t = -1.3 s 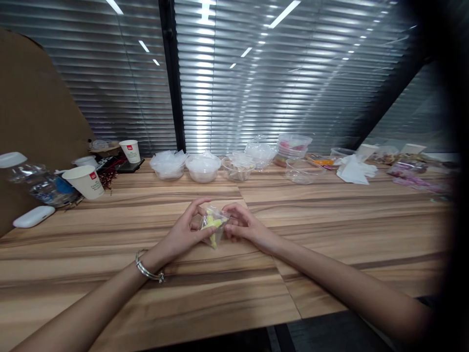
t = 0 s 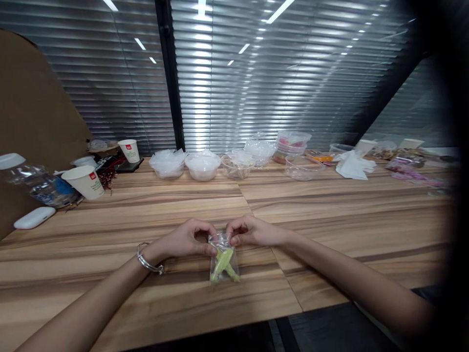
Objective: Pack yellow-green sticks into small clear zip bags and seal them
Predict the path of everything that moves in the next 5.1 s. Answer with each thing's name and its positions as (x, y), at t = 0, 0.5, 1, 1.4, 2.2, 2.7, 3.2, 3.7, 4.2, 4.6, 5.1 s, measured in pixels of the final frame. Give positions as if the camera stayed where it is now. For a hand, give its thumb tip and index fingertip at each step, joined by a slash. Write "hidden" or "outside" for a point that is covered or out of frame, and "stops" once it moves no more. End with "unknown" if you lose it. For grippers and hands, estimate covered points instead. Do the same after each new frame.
small clear zip bag with yellow-green sticks: (224, 261) (223, 257) (225, 262) (224, 262) (217, 242) (216, 236) stops
left hand: (219, 253)/(219, 246) (218, 249)/(217, 243) (219, 241)/(221, 244) (217, 238)/(219, 244) (218, 235)/(217, 228) (216, 227)/(215, 219) (213, 219)/(214, 223) (215, 226)/(215, 224) stops
right hand: (231, 245)/(230, 246) (233, 254)/(230, 241) (236, 258)/(233, 250) (235, 254)/(232, 251) (224, 231)/(224, 233) (226, 225)/(224, 227) (227, 222)/(226, 229) (226, 222)/(227, 229) (227, 222)/(227, 229) (227, 222)/(228, 229) (225, 225)/(225, 227)

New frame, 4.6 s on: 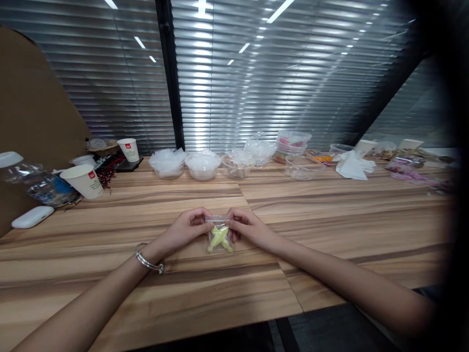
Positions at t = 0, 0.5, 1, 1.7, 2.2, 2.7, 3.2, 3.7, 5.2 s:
small clear zip bag with yellow-green sticks: (219, 236) (220, 235) (221, 237) (221, 238) (220, 239) (220, 241) (221, 243) stops
left hand: (215, 225)/(215, 224) (216, 225)/(217, 224) (216, 224)/(220, 225) (215, 224)/(215, 226) (214, 224)/(212, 228) (216, 225)/(216, 229) (217, 227)/(220, 229) (217, 227)/(219, 230) (216, 228)/(215, 233)

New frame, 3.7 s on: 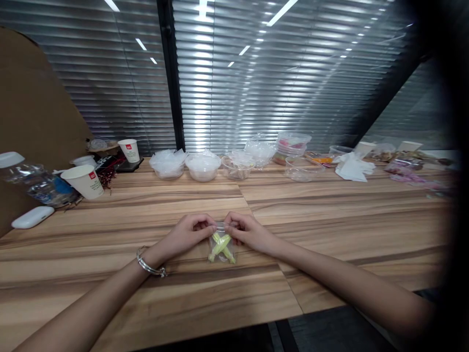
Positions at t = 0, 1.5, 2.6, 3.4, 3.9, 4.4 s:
small clear zip bag with yellow-green sticks: (221, 243) (219, 246) (219, 247) (215, 245) (214, 244) (211, 243)

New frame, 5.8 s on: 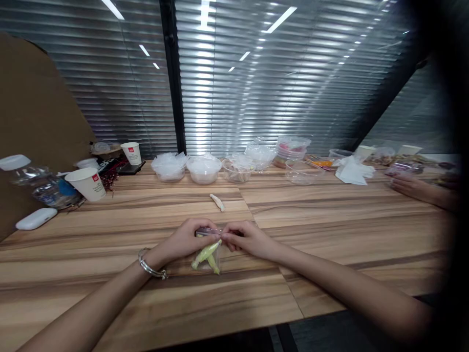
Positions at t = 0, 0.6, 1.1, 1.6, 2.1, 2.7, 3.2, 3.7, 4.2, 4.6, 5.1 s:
small clear zip bag with yellow-green sticks: (208, 251) (212, 251) (215, 247) (216, 238) (214, 238) (215, 234) (216, 233) (215, 231) (217, 231) (225, 212) (244, 186)
left hand: (221, 237)/(221, 238) (219, 232)/(220, 232) (217, 229)/(213, 235) (214, 218)/(213, 226) (213, 217)/(211, 227) (211, 216)/(209, 223) (211, 215)/(210, 221) (210, 216)/(210, 220) (211, 215)/(213, 220) (209, 214)/(213, 213) (209, 214)/(213, 215)
right hand: (223, 236)/(231, 248) (225, 235)/(230, 244) (225, 229)/(231, 241) (229, 221)/(232, 233) (228, 223)/(231, 234) (229, 220)/(231, 228) (230, 217)/(231, 225) (229, 220)/(227, 223) (229, 222)/(229, 226) (240, 205)/(239, 209) (257, 187)/(256, 189)

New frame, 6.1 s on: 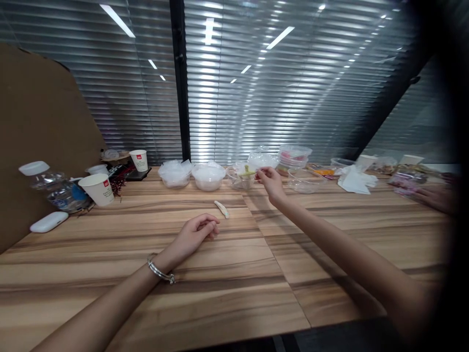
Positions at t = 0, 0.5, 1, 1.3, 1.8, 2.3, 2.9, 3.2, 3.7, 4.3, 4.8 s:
small clear zip bag with yellow-green sticks: (247, 173) (245, 172) (243, 173) (242, 174) (241, 175) (240, 174) (237, 172) stops
left hand: (216, 222)/(220, 223) (216, 223)/(220, 224) (216, 223)/(220, 224) (216, 223)/(220, 224) (217, 224)/(220, 225) (217, 224)/(220, 226) (218, 224)/(221, 227) (217, 224)/(221, 228) (218, 224)/(221, 229) (216, 222)/(220, 224) (205, 208)/(213, 211)
right hand: (260, 170)/(259, 170) (257, 168)/(255, 168) (255, 170)/(253, 170) (254, 171)/(252, 172) (255, 175)/(251, 175) (249, 174)/(250, 175) (247, 172)/(248, 175) (245, 173)/(247, 176) (233, 172)/(232, 161) (225, 175)/(221, 176) (222, 241)/(214, 246)

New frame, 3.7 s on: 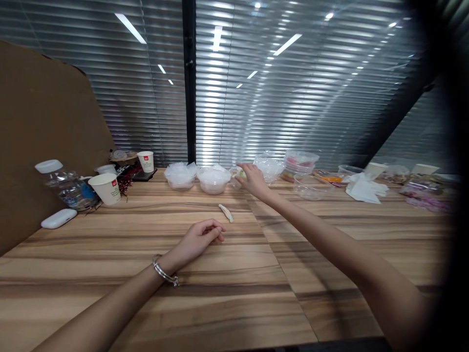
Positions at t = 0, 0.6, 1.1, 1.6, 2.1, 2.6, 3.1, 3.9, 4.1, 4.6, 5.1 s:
small empty clear zip bag: hidden hidden (210, 230) (218, 221) (220, 225) (221, 228) (221, 228) (237, 250) (238, 255) (239, 254) (213, 223)
left hand: (223, 228)/(226, 234) (221, 225)/(225, 228) (211, 212)/(219, 214) (211, 211)/(222, 205) (219, 222)/(218, 200) (226, 238)/(227, 208) (224, 237)/(227, 213) (232, 255)/(247, 235) (234, 262)/(248, 239) (232, 261)/(246, 241) (217, 229)/(219, 210)
right hand: (238, 176)/(238, 165) (231, 179)/(227, 179) (227, 245)/(219, 250) (234, 225)/(229, 224) (234, 226)/(237, 229) (231, 231)/(234, 235) (229, 232)/(234, 237) (228, 246)/(221, 229) (232, 244)/(222, 237) (229, 246)/(218, 241) (236, 230)/(228, 214)

